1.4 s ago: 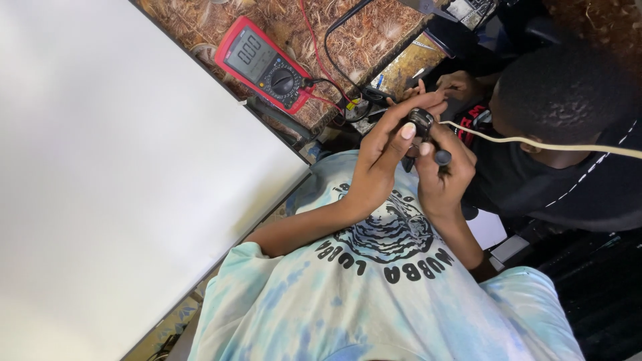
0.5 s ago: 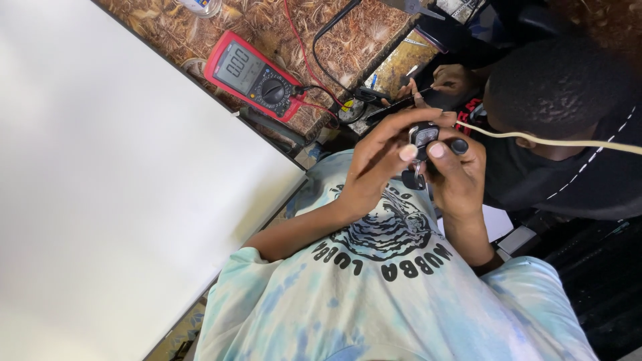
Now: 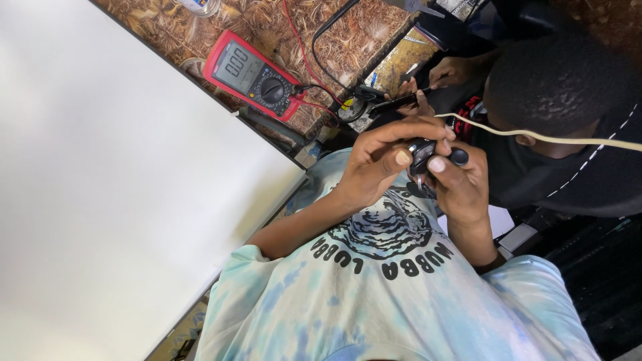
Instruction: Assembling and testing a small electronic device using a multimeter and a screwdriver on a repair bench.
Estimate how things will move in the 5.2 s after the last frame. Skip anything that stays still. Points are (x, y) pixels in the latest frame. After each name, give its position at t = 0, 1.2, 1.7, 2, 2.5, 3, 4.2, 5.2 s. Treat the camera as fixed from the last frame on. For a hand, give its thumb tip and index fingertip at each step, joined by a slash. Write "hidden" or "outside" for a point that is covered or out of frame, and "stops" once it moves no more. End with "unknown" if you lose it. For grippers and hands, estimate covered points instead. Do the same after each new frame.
black and silver key fob: (421, 154) (430, 154) (416, 146) (393, 131) (374, 141) (381, 154) (384, 157) (386, 157)
green and black screwdriver: (457, 157) (454, 155) (446, 161) (412, 170) (464, 228) (460, 178) stops
left hand: (408, 154)/(442, 127) (429, 170)/(455, 139) (402, 139)/(436, 117) (402, 138)/(416, 82) (351, 115)/(414, 90) (368, 126)/(436, 128) (378, 131)/(409, 159) (381, 130)/(424, 154)
right hand: (429, 161)/(424, 167) (430, 161)/(416, 160) (413, 154)/(404, 159) (402, 148)/(404, 114) (497, 254)/(461, 198) (485, 190)/(505, 186) (459, 204)/(486, 160) (468, 191)/(472, 176)

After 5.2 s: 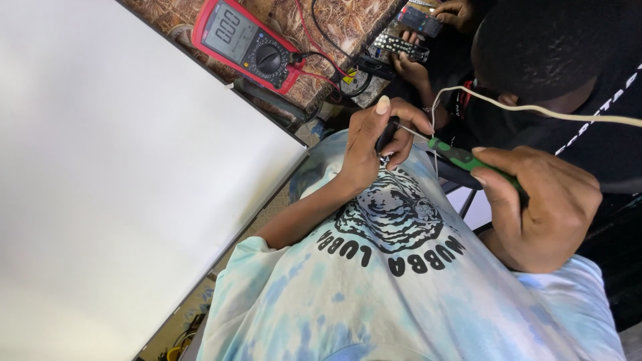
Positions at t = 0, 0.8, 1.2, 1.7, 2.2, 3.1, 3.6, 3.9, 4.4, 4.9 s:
black and silver key fob: (387, 134) (386, 135) (387, 136) (389, 135) (384, 130) (374, 130) (375, 129) (380, 132) (389, 126) (391, 127)
green and black screwdriver: (465, 159) (469, 158) (470, 157) (474, 154) (471, 162) (420, 171) (424, 173) (431, 174) (436, 172) (440, 170)
left hand: (382, 104)/(429, 131) (384, 103)/(435, 127) (385, 104)/(434, 128) (389, 104)/(439, 122) (387, 99)/(427, 91) (378, 94)/(386, 128) (379, 91)/(386, 126) (384, 93)/(390, 128) (390, 94)/(416, 116) (394, 93)/(423, 107)
right hand: (477, 171)/(482, 154) (469, 184)/(494, 145) (468, 172)/(482, 140) (469, 175)/(498, 141) (474, 170)/(498, 165) (432, 187)/(437, 175) (435, 189)/(429, 179) (442, 191)/(443, 169) (451, 183)/(450, 180) (446, 187)/(453, 171)

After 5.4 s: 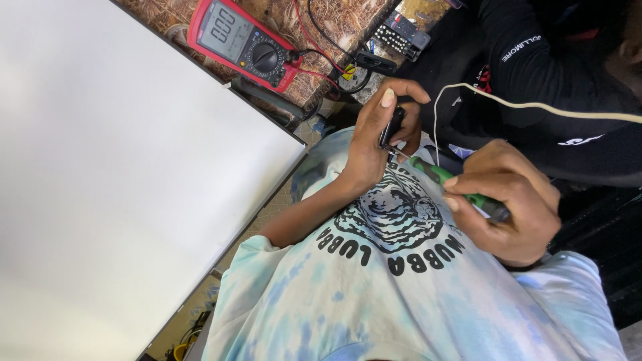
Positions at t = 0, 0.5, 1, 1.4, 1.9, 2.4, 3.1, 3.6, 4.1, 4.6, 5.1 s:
black and silver key fob: (391, 127) (389, 136) (388, 146) (389, 158) (413, 154) (411, 156) (415, 155) (428, 143) (425, 145) (418, 137) (379, 131)
green and black screwdriver: (444, 178) (433, 149) (435, 170) (430, 177) (464, 183) (456, 185) (448, 183) (473, 156) (474, 152) (460, 163) (504, 222)
left hand: (388, 95)/(424, 102) (363, 137)/(423, 81) (366, 152)/(413, 81) (377, 213)/(398, 86) (396, 162)/(443, 126) (404, 173)/(431, 130) (410, 168)/(434, 128) (432, 152)/(443, 111) (430, 162)/(438, 112) (409, 137)/(438, 121) (349, 111)/(400, 134)
right hand: (449, 190)/(456, 182) (385, 152)/(407, 120) (383, 160)/(403, 134) (383, 169)/(398, 138) (408, 169)/(438, 138) (410, 174)/(434, 144) (416, 171)/(429, 145) (444, 155)/(446, 130) (453, 150)/(460, 128) (415, 156)/(433, 133) (540, 249)/(525, 202)

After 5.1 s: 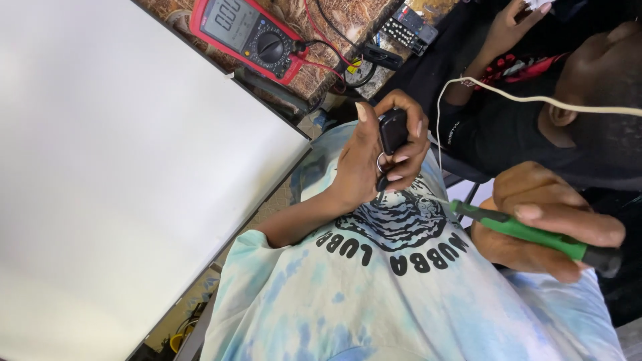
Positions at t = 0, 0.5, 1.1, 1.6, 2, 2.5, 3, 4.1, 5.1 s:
black and silver key fob: (393, 130) (390, 132) (387, 119) (387, 114) (391, 114) (392, 113) (393, 117) (405, 137) (393, 112)
green and black screwdriver: (517, 228) (488, 177) (475, 173) (476, 154) (480, 159) (482, 159) (519, 159) (428, 159) (421, 116)
left hand: (364, 109)/(414, 134) (376, 111)/(409, 135) (377, 124)/(407, 124) (375, 112)/(405, 122) (380, 110)/(409, 122) (380, 105)/(408, 121) (383, 123)/(410, 127) (394, 134)/(437, 93) (376, 107)/(418, 90)
right hand: (553, 256)/(540, 208) (522, 194)/(527, 194) (482, 185)/(501, 173) (497, 172)/(503, 155) (506, 194)/(522, 153) (495, 166)/(518, 156) (496, 159)/(493, 147) (416, 133)/(415, 140) (406, 112)/(406, 110)

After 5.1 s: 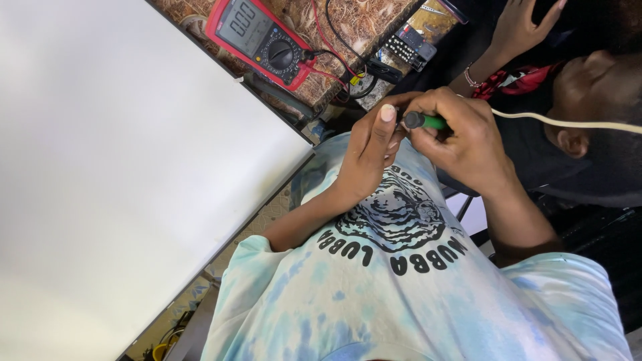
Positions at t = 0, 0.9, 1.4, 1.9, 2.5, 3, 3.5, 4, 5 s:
black and silver key fob: (399, 117) (386, 139) (395, 150) (391, 171) (393, 164) (384, 168) (380, 154) (382, 136) (379, 135)
green and black screwdriver: (425, 121) (424, 140) (436, 150) (429, 168) (438, 176) (426, 191) (424, 163) (436, 141) (428, 138)
left hand: (384, 111)/(424, 97) (383, 158)/(399, 92) (387, 175)/(409, 114) (387, 185)/(415, 116) (378, 171)/(402, 151) (382, 181)/(400, 174) (391, 160)/(395, 136) (390, 141)/(396, 120) (372, 136)/(392, 130)
right hand: (411, 117)/(411, 115) (399, 139)/(409, 134) (409, 155)/(417, 134) (397, 180)/(390, 157) (400, 172)/(399, 150) (410, 164)/(395, 160) (388, 161)/(393, 122) (403, 138)/(392, 113) (393, 134)/(389, 118)

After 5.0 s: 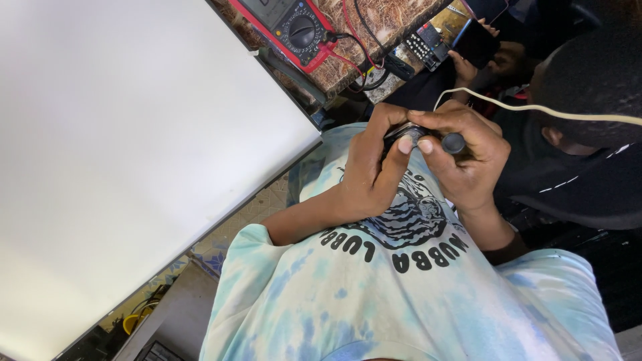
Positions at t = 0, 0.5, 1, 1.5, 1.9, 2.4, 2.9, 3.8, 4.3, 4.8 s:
green and black screwdriver: (453, 143) (448, 139) (447, 139) (453, 128) (455, 126) (458, 125) (456, 127) (449, 130) (430, 135) (420, 124)
left hand: (398, 135)/(420, 131) (400, 131)/(414, 127) (396, 127)/(413, 126) (400, 124)/(418, 119) (402, 137)/(416, 121) (403, 138)/(415, 119) (400, 137)/(416, 117) (397, 119)/(425, 121) (386, 112)/(410, 139) (387, 105)/(410, 135)
right hand: (418, 135)/(414, 117) (415, 129)/(409, 115) (412, 131)/(408, 115) (418, 124)/(412, 108) (426, 123)/(419, 108) (431, 122)/(424, 107) (429, 121)/(420, 104) (396, 142)/(410, 103) (400, 123)/(402, 117) (411, 108)/(403, 111)

